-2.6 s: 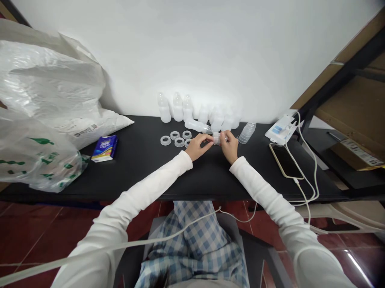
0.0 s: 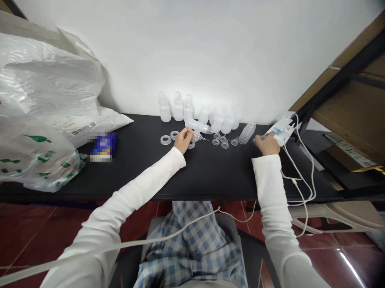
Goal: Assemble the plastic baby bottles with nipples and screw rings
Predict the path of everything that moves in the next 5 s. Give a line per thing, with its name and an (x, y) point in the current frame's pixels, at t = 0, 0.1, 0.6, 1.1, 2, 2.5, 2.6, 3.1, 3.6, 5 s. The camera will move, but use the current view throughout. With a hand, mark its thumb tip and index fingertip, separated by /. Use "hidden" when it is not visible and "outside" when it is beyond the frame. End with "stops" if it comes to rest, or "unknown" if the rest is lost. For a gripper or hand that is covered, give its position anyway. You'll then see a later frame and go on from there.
frosted baby bottle: (196, 125) (196, 125) (196, 125) (196, 125) (196, 125) (196, 125) (196, 125) (196, 125) (196, 125) (202, 130)
clear dome cap: (257, 142) (254, 145) (248, 141) stops
translucent screw ring: (196, 136) (196, 136) (196, 137) (199, 136) (209, 139) (208, 142) (207, 142) (176, 126) (165, 134) (163, 135)
clear silicone nipple: (202, 138) (201, 138) (202, 139) (205, 135) (212, 141) (212, 144) (212, 144) (218, 140) (214, 135) hidden
clear dome cap: (209, 130) (209, 130) (209, 130) (209, 130) (209, 130) (209, 130) (209, 130) (209, 130) (209, 130) (220, 131)
translucent screw ring: (205, 128) (205, 128) (205, 128) (205, 128) (205, 128) (205, 128) (205, 128) (205, 128) (205, 128) (216, 130)
left hand: (193, 133)/(191, 137) (193, 133)/(191, 137) (194, 134)/(193, 138) (199, 136)/(197, 138) (207, 145)/(205, 141) (209, 146)/(208, 137) (210, 145)/(210, 137) (178, 122)/(172, 123) (167, 131)/(166, 132) (201, 131)/(197, 123)
right hand: (257, 136)/(265, 134) (252, 140)/(259, 139) (241, 143)/(251, 137) (247, 128)/(247, 128) (209, 145)/(213, 141) (209, 146)/(211, 142) (210, 146)/(210, 143) (218, 144)/(215, 142) (214, 141)/(213, 136) (223, 118)/(222, 129)

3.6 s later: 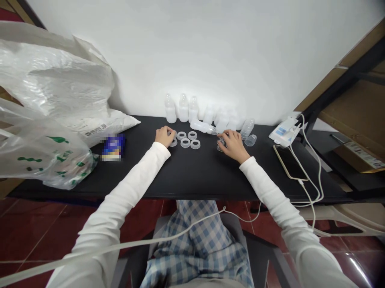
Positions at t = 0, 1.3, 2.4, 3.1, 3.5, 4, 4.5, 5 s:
frosted baby bottle: (200, 126) (207, 131) (196, 130) (198, 131) (199, 129) (197, 129) (200, 122) (212, 120)
clear dome cap: (214, 130) (226, 131) (214, 133) (214, 137) (219, 134) (216, 130) (236, 122) (238, 124)
translucent screw ring: (209, 129) (221, 131) (210, 132) (209, 136) (212, 133) (210, 130) (232, 120) (234, 123)
left hand: (173, 131)/(172, 133) (207, 132)/(203, 124) (192, 114)/(189, 129) (191, 120)/(193, 123) (188, 114)/(192, 124) (188, 115)/(191, 128) (202, 129)/(191, 123) (210, 131)/(206, 124)
right hand: (219, 142)/(218, 137) (228, 119)/(227, 130) (210, 139)/(210, 142) (209, 135)/(210, 132) (209, 137)/(215, 132) (210, 138)/(213, 131) (230, 125)/(232, 118) (232, 123)/(233, 117)

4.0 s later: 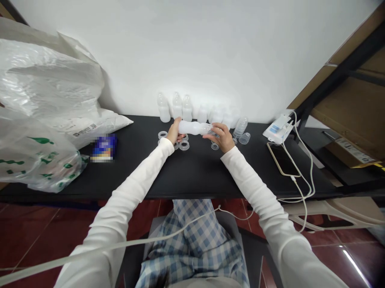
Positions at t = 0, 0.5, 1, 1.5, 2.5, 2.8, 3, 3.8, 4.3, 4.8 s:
frosted baby bottle: (189, 127) (193, 121) (205, 119) stops
clear dome cap: (209, 129) (229, 120) (231, 122) (228, 124) (215, 133) (213, 133) (212, 132) (249, 119) (246, 136) (247, 136)
translucent screw ring: (204, 129) (225, 118) (227, 121) (225, 124) (209, 134) (207, 134) (205, 133) (190, 126) (178, 121) (186, 124)
left hand: (181, 114)/(184, 127) (196, 127)/(185, 122) (205, 130)/(200, 123) (195, 135)/(194, 128) (208, 128)/(202, 138) (206, 127)/(202, 136) (205, 128)/(201, 135) (186, 115)/(183, 128) (175, 114)/(174, 119) (182, 117)/(185, 118)
right hand: (204, 137)/(207, 130) (223, 123)/(225, 116) (225, 122)/(226, 115) (221, 122)/(223, 118) (213, 126)/(213, 129) (208, 128)/(212, 132) (204, 130)/(211, 132) (244, 115)/(249, 111) (240, 126)/(247, 131) (207, 128)/(209, 124)

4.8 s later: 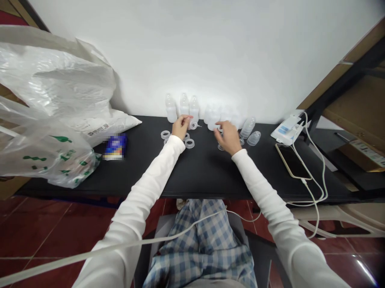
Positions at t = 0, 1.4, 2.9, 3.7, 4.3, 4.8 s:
frosted baby bottle: (194, 109) (194, 109) (209, 132) (183, 110) (200, 128) (207, 132)
translucent screw ring: (193, 124) (175, 129) stops
clear silicone nipple: (197, 126) (209, 139) stops
clear dome cap: (194, 100) (194, 100) (228, 132) (263, 124) (257, 130) (258, 134)
translucent screw ring: (194, 105) (194, 105) (222, 132) (185, 100) (208, 129) (218, 133)
left hand: (189, 117)/(192, 118) (169, 126)/(173, 127) (202, 123)/(201, 127) (176, 107)/(186, 113) (193, 134)/(197, 122) (203, 135)/(209, 127)
right hand: (214, 128)/(216, 125) (205, 126)/(203, 117) (230, 119)/(229, 130) (263, 117)/(266, 112) (253, 123)/(259, 124) (218, 132)/(215, 129)

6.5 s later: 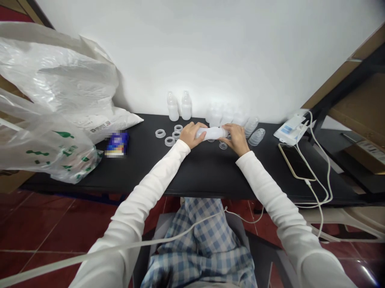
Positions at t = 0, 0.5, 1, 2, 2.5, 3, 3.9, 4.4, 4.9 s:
frosted baby bottle: (209, 134) (189, 113) (206, 118) stops
translucent screw ring: (223, 133) (238, 123) (242, 126) (209, 136) (188, 128) (191, 129) hidden hidden (184, 130)
clear silicone nipple: hidden (241, 125) (246, 128) (213, 137) (233, 129) (237, 134) hidden hidden hidden
left hand: (207, 133)/(206, 129) (197, 115)/(189, 114) (208, 127)/(203, 117) (210, 132)/(207, 134) (188, 117)/(185, 123) (195, 130)/(194, 126) (199, 135)/(200, 129) (194, 139)/(192, 131) (181, 121)/(172, 110)
right hand: (218, 136)/(220, 128) (232, 125)/(242, 116) (236, 125)/(247, 120) (211, 137)/(213, 135) (227, 129)/(226, 126) (237, 132)/(236, 131) (209, 140)/(208, 137) (217, 136)/(215, 133) (216, 135)/(213, 134)

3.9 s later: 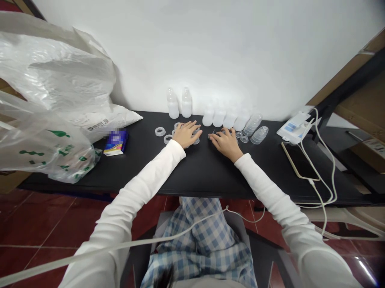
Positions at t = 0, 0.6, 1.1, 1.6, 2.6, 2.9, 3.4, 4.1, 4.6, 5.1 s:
frosted baby bottle: (173, 107) (173, 107) (173, 107) (175, 106) (178, 104) (169, 101) (210, 131) (197, 126) (164, 99) (166, 109)
capped bottle top with ring and nipple: (171, 95) (171, 95) (171, 95) (173, 95) (177, 94) (168, 88) (228, 133) (216, 131) (242, 123) (233, 127)
left hand: (200, 132)/(201, 127) (195, 137)/(193, 129) (182, 118)/(172, 107) unknown
right hand: (211, 137)/(209, 135) (219, 134)/(216, 130) (217, 133)/(214, 132) (209, 144)/(207, 146) (213, 141)/(212, 142) (211, 141)/(209, 143) (235, 121)/(224, 130) (214, 138)/(213, 134) (234, 127)/(233, 126) (228, 128)/(233, 121)

